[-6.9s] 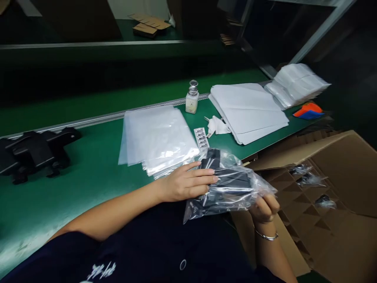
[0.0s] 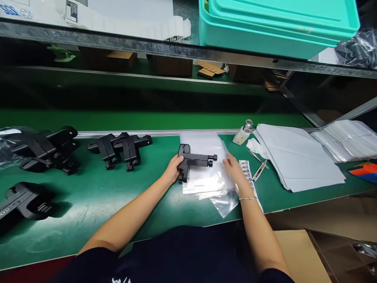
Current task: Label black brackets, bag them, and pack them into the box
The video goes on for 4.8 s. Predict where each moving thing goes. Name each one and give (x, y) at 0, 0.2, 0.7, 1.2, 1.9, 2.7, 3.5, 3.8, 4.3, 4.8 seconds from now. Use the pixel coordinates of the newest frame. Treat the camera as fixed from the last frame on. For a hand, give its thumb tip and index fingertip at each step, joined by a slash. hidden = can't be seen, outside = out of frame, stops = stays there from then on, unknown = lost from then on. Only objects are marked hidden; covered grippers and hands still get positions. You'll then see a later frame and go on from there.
black T-shaped bracket with knobs: (192, 160) (184, 160) (186, 161) (179, 157) (171, 143) (164, 143) (202, 148) (201, 144) (202, 147) (196, 169)
clear plastic bag: (213, 175) (216, 175) (230, 177) (259, 130) (202, 163) (201, 163) (197, 163) (202, 158) stops
left hand: (183, 157)/(183, 157) (178, 157)/(178, 156) (180, 158)/(180, 156) (170, 153)/(172, 156) (157, 143)/(170, 140) (151, 144)/(162, 141) (190, 147)/(197, 147) (191, 142)/(198, 144) (194, 143)/(197, 147) (189, 173)/(188, 164)
right hand: (226, 160)/(228, 155) (236, 181)/(239, 182) (251, 191)/(255, 199) (268, 152)/(289, 137) (223, 168)/(225, 170) (224, 168)/(224, 168) (216, 165)/(221, 158) (215, 169)/(218, 161) (240, 180)/(240, 173) (220, 177)/(217, 164)

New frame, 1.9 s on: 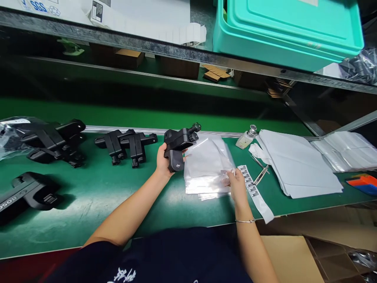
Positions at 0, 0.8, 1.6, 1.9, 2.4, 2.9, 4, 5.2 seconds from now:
black T-shaped bracket with knobs: (180, 142) (172, 142) (208, 150) (207, 146) (207, 149) (204, 170) (192, 185) (186, 185)
left hand: (165, 142)/(177, 139) (159, 142)/(169, 140) (195, 148)/(202, 149) (196, 143)/(202, 145) (200, 144)/(202, 149) (197, 173)/(195, 164) (197, 197)/(194, 171) (175, 183)/(178, 174)
right hand: (227, 171)/(228, 172) (228, 170)/(228, 171) (220, 167)/(224, 160) (219, 170)/(221, 163) (242, 184)/(242, 177) (226, 179)/(222, 166) unknown

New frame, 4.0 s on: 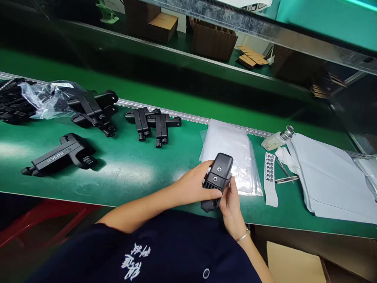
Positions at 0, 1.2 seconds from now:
black T-shaped bracket with knobs: (217, 179) (208, 177)
left hand: (223, 193)/(220, 165) (200, 173)/(201, 164)

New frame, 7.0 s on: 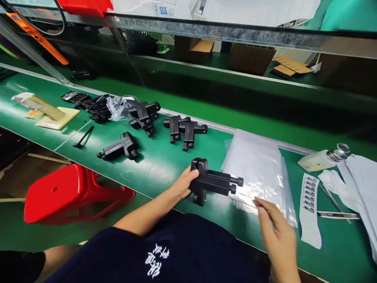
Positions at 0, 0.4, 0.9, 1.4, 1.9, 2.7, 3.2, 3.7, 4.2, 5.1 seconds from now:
black T-shaped bracket with knobs: (210, 181) (242, 198) (217, 176) (227, 186) (235, 189) (226, 189) (230, 181) (232, 181) (233, 188) (234, 194)
left hand: (199, 168)/(201, 166) (228, 195)/(229, 180) (205, 167)/(208, 161) (206, 185)/(214, 170) (217, 193)/(221, 172) (203, 186)/(214, 171) (219, 177)/(220, 168) (218, 171)/(222, 164) (224, 185)/(225, 171) (216, 196)/(224, 177)
right hand: (258, 211)/(253, 203) (249, 216)/(243, 195) (247, 230)/(244, 248) (233, 201)/(242, 185) (238, 205)/(245, 184) (231, 205)/(243, 184) (237, 197)/(239, 185) (219, 203)/(226, 187) (241, 201)/(245, 185) (240, 212)/(251, 192)

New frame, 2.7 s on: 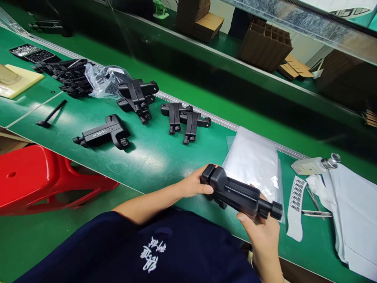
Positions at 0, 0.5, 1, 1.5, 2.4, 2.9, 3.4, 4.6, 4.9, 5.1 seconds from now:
black T-shaped bracket with knobs: (234, 194) (236, 185) (239, 185) (239, 192) (241, 200) (245, 203) (239, 207) (233, 193) stops
left hand: (214, 192)/(222, 173) (230, 182)/(227, 170) (231, 177)/(230, 167) (236, 192)/(232, 174) (227, 204)/(233, 181) (235, 214)/(240, 189) (220, 216)/(235, 181) (229, 187)/(222, 171) (227, 183)/(223, 171) (228, 187)/(222, 171)
right hand: (237, 210)/(248, 188) (241, 201)/(241, 187) (222, 206)/(229, 188) (245, 205)/(246, 187) (244, 217)/(256, 197) (248, 218)/(255, 197) (244, 219)/(253, 199) (262, 207)/(255, 199) stops

